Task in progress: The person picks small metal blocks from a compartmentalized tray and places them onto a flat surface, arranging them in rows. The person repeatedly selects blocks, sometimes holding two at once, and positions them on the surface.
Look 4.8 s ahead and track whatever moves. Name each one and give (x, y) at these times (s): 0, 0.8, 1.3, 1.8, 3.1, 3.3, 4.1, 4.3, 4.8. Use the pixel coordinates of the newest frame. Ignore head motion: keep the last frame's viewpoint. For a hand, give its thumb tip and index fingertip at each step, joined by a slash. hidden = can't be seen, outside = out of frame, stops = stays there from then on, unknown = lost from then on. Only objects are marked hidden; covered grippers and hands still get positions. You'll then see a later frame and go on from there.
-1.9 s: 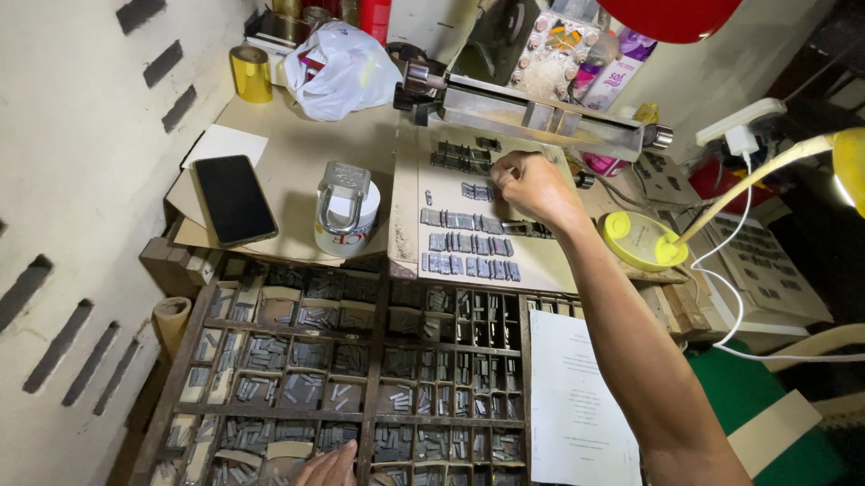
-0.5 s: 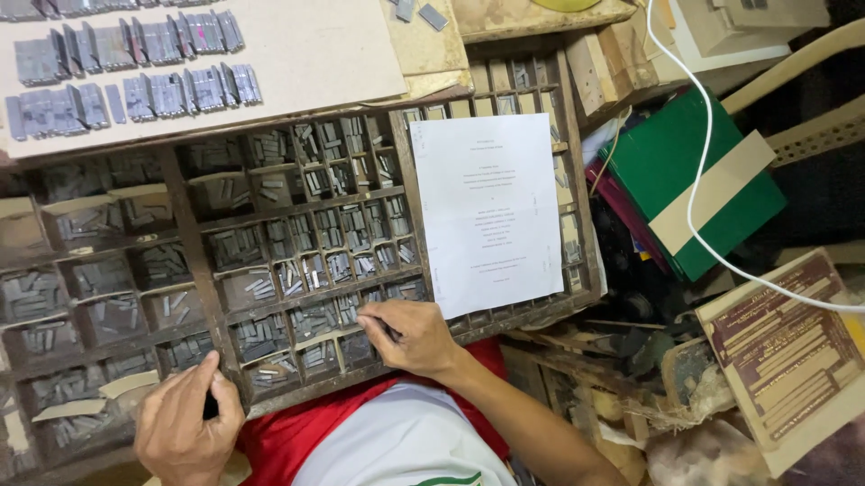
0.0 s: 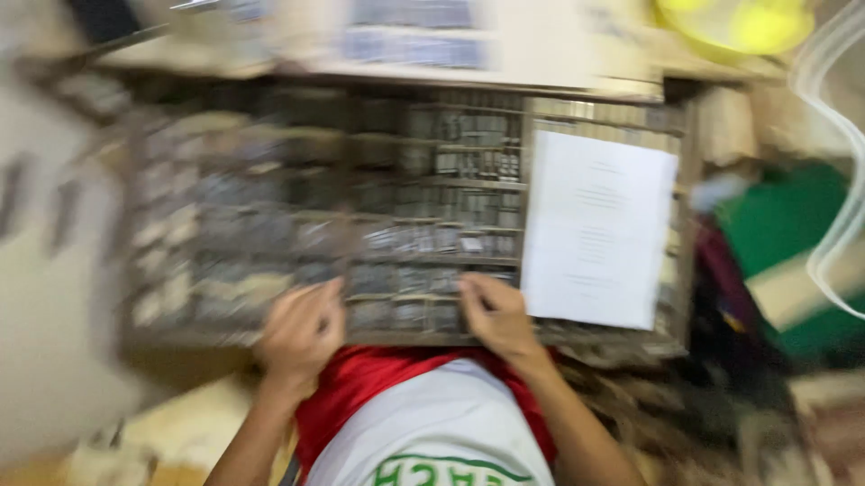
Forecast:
small metal type block: hidden hidden hidden hidden hidden hidden (308, 189) (337, 220) (328, 259)
left hand: (324, 300)/(333, 287) (319, 354)/(329, 339) (324, 359)/(333, 356) (373, 324)/(380, 315) (293, 284)/(284, 261) (286, 281)/(281, 258) (286, 279)/(278, 266) (301, 274)/(285, 260) (311, 280)/(314, 264)
right hand: (459, 286)/(456, 279) (193, 262)/(195, 269) (233, 287)/(225, 283) (455, 274)/(447, 266) (238, 131)/(243, 119) (236, 123)/(237, 105) (310, 187)/(311, 181) (346, 214)/(342, 205) (339, 267)/(336, 257)

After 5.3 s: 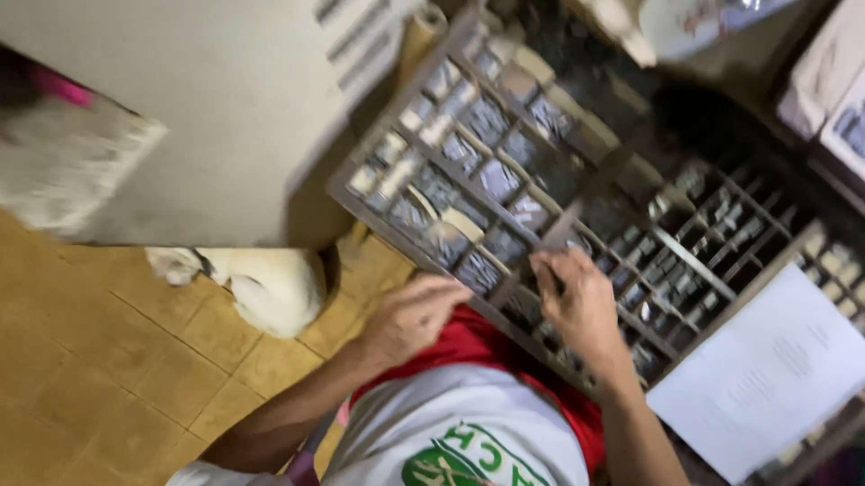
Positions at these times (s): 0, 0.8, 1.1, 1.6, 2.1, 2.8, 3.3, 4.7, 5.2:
left hand: (452, 302)/(467, 298) (464, 294)/(478, 293) (470, 298)/(485, 297) (525, 321)/(540, 313) (524, 329)/(542, 310) (511, 327)/(523, 313) (535, 306)/(541, 316) (498, 339)/(529, 322) (550, 316)/(568, 324)
right hand: (537, 269)/(531, 262) (515, 311)/(520, 313) (519, 325)/(524, 323) (570, 325)/(570, 311) (544, 334)/(539, 322) (612, 288)/(610, 274) (604, 291)/(610, 263) (610, 274)/(603, 262) (591, 253)/(586, 234)

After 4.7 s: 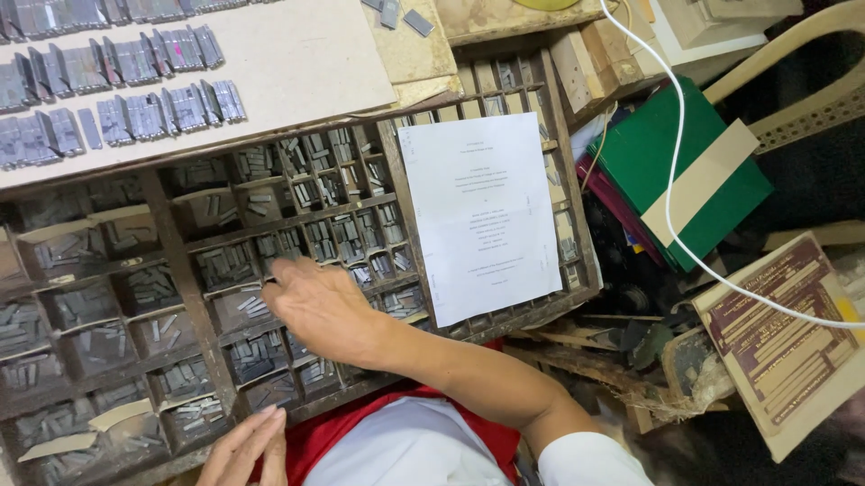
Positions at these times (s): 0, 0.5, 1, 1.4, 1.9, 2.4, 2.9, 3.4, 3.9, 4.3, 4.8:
row of small metal type blocks: hidden hidden hidden hidden (238, 408) (288, 408) (276, 397) (281, 393) (286, 389) (289, 385) (270, 406)
small metal type block: hidden hidden (305, 322) (304, 341) (294, 368) hidden hidden hidden hidden hidden hidden
left hand: (280, 457)/(288, 414) (258, 426)/(269, 422) (252, 405)/(245, 397) (244, 410)/(229, 401) (249, 416)/(236, 390) (252, 432)/(249, 419) (238, 421)/(229, 407) (226, 406)/(226, 390) (257, 421)/(248, 406) (287, 417)/(284, 398) (272, 423)/(272, 408)
right hand: (311, 300)/(290, 303) (274, 309)/(248, 305) (314, 312)/(305, 307) (313, 334)/(306, 326) (299, 365)/(294, 357) (318, 378)/(308, 384) (316, 375)/(308, 375) (310, 383)/(304, 369) (309, 388)/(310, 363) (307, 404)/(289, 378) (377, 282)/(369, 268)

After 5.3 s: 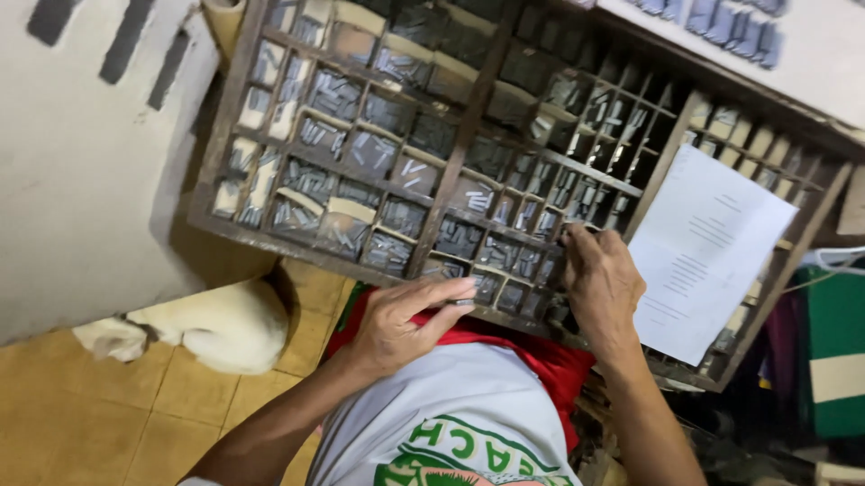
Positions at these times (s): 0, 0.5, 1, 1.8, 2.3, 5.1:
row of small metal type blocks: (462, 301) (459, 304) (454, 304) (492, 308) (493, 315) hidden
left hand: (470, 303)/(477, 283) (467, 305)/(470, 281) (462, 307)/(463, 284) (485, 310)/(497, 303) (493, 319)/(504, 301) unknown
right hand: (567, 240)/(569, 232) (560, 241)/(564, 235) (565, 243)/(568, 242) (524, 313)/(524, 299) (522, 314)/(519, 305) (474, 229)/(465, 217)

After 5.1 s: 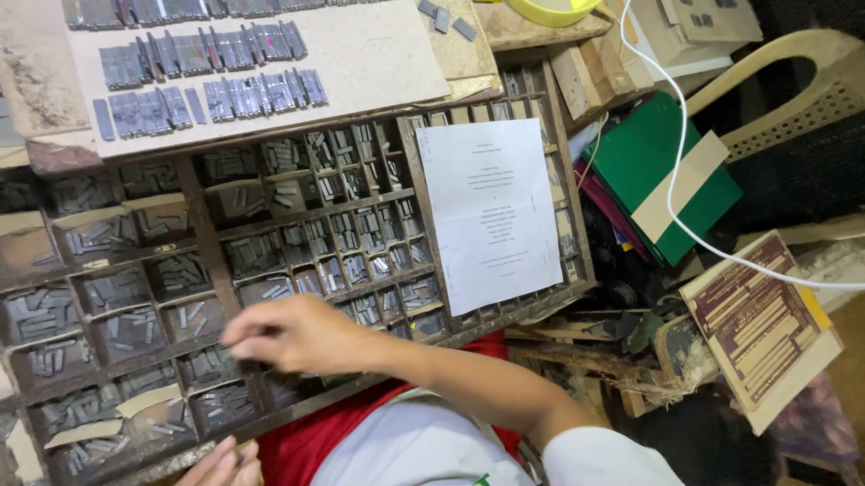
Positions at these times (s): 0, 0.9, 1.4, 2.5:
row of small metal type blocks: hidden (295, 380) (285, 385) (264, 393)
right hand: (232, 358)/(219, 351) (336, 347)/(329, 334) (318, 284)/(315, 278) (308, 281)/(312, 273)

